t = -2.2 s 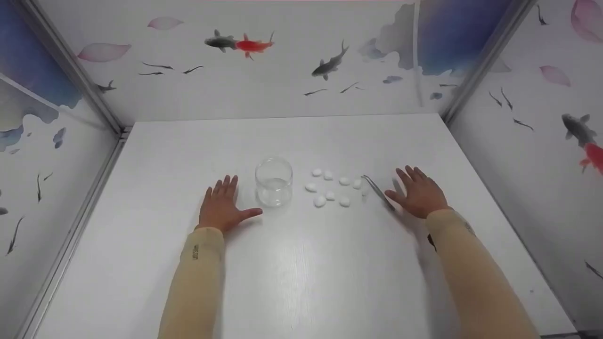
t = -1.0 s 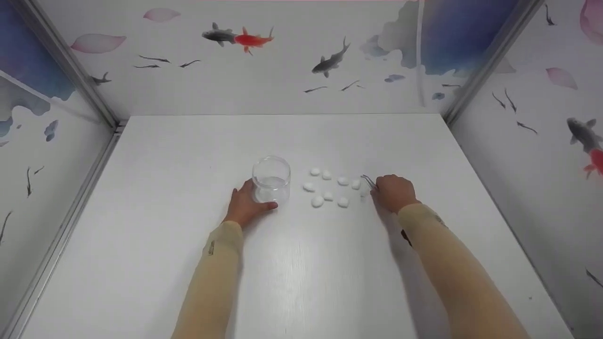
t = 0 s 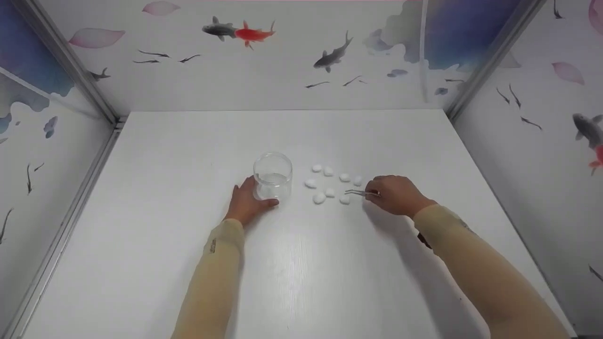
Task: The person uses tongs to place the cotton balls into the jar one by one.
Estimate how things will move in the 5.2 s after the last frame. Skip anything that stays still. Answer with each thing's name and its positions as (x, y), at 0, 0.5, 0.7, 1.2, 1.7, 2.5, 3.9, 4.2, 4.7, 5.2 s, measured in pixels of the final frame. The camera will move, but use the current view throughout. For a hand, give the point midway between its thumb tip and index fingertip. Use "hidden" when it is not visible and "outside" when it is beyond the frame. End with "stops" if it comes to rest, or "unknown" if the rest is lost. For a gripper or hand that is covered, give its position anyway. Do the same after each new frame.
metal tweezers: (364, 193) (360, 199) (360, 198) (361, 197) (359, 190) (295, 168) (375, 180) stops
white cotton ball: (345, 199) (345, 199) (344, 199) (345, 198) (343, 192) (277, 172) hidden hidden hidden hidden
right hand: (371, 198) (369, 203) (368, 202) (370, 200) (367, 192) (307, 171) (383, 184) stops

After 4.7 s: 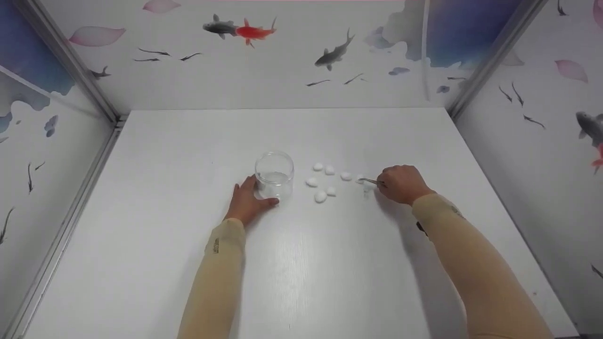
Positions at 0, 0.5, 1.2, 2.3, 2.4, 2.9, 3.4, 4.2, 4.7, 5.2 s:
metal tweezers: (375, 182) (375, 181) (358, 177) (303, 165) (301, 167) (344, 162) (366, 171) (368, 176) (365, 175) (361, 177)
white cotton ball: (360, 180) (359, 178) (343, 173) (286, 164) (283, 170) hidden hidden hidden hidden hidden
right hand: (383, 185) (382, 184) (367, 181) (313, 168) (312, 169) (352, 167) (374, 175) (376, 179) (372, 178) (370, 180)

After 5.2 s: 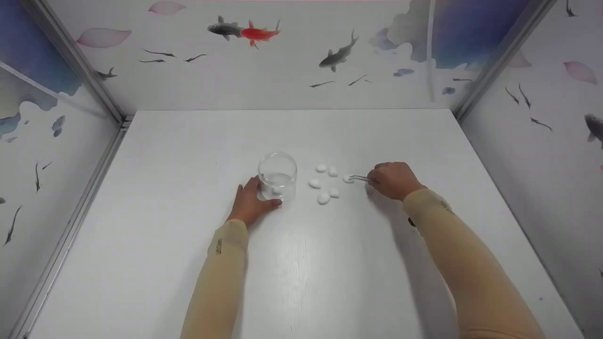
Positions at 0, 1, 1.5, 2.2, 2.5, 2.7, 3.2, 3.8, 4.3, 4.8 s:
metal tweezers: (365, 179) (366, 178) (352, 174) (312, 160) (303, 166) (304, 167) (331, 169) (359, 183) (360, 186) (354, 184)
white cotton ball: (349, 178) (349, 177) (334, 172) (293, 157) (285, 166) hidden hidden hidden hidden hidden
right hand: (373, 182) (374, 182) (360, 178) (324, 165) (315, 171) (316, 172) (341, 174) (367, 186) (368, 189) (362, 188)

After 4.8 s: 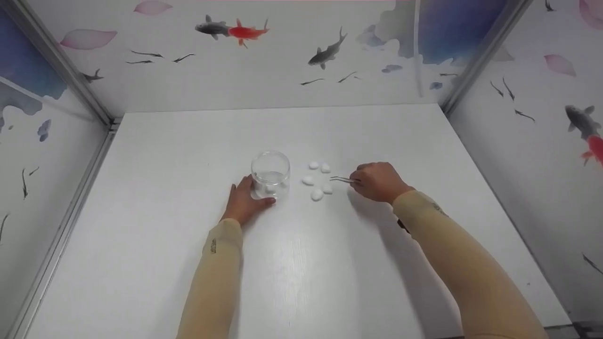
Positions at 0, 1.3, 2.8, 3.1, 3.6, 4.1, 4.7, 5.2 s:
metal tweezers: (347, 180) (342, 189) (336, 170) (314, 157) (294, 165) (305, 160) (335, 175) (336, 181)
white cotton ball: (328, 189) (328, 189) (320, 168) (298, 156) (277, 171) hidden hidden hidden
right hand: (355, 183) (351, 192) (344, 173) (325, 161) (305, 167) (317, 164) (346, 179) (347, 185)

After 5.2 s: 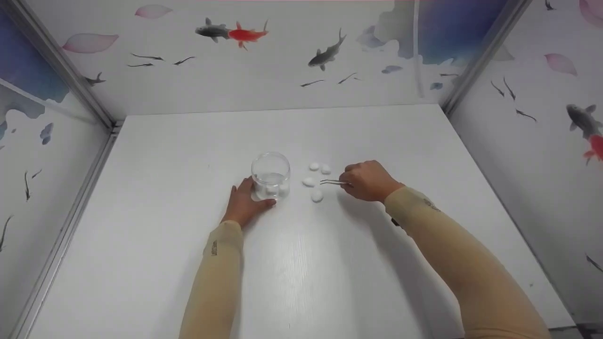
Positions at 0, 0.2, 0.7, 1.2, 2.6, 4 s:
metal tweezers: (336, 182) (336, 186) (333, 194) (332, 196) (303, 158) (326, 171)
white cotton ball: (317, 196) (317, 196) (317, 196) (316, 196) (286, 158) hidden
right hand: (348, 186) (346, 189) (342, 196) (342, 198) (313, 161) (337, 174)

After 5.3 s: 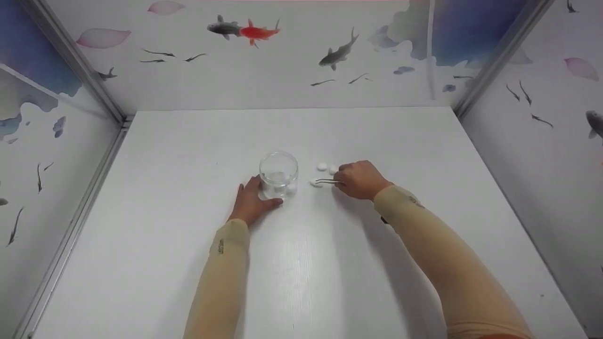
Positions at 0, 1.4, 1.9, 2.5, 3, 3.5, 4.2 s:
metal tweezers: (332, 181) (334, 166) (310, 158) (304, 165) (316, 161) (350, 165) (350, 170)
white cotton ball: (316, 183) (317, 164) (292, 156) (286, 171) hidden hidden hidden
right hand: (341, 184) (344, 169) (322, 162) (314, 168) (329, 165) (359, 168) (360, 174)

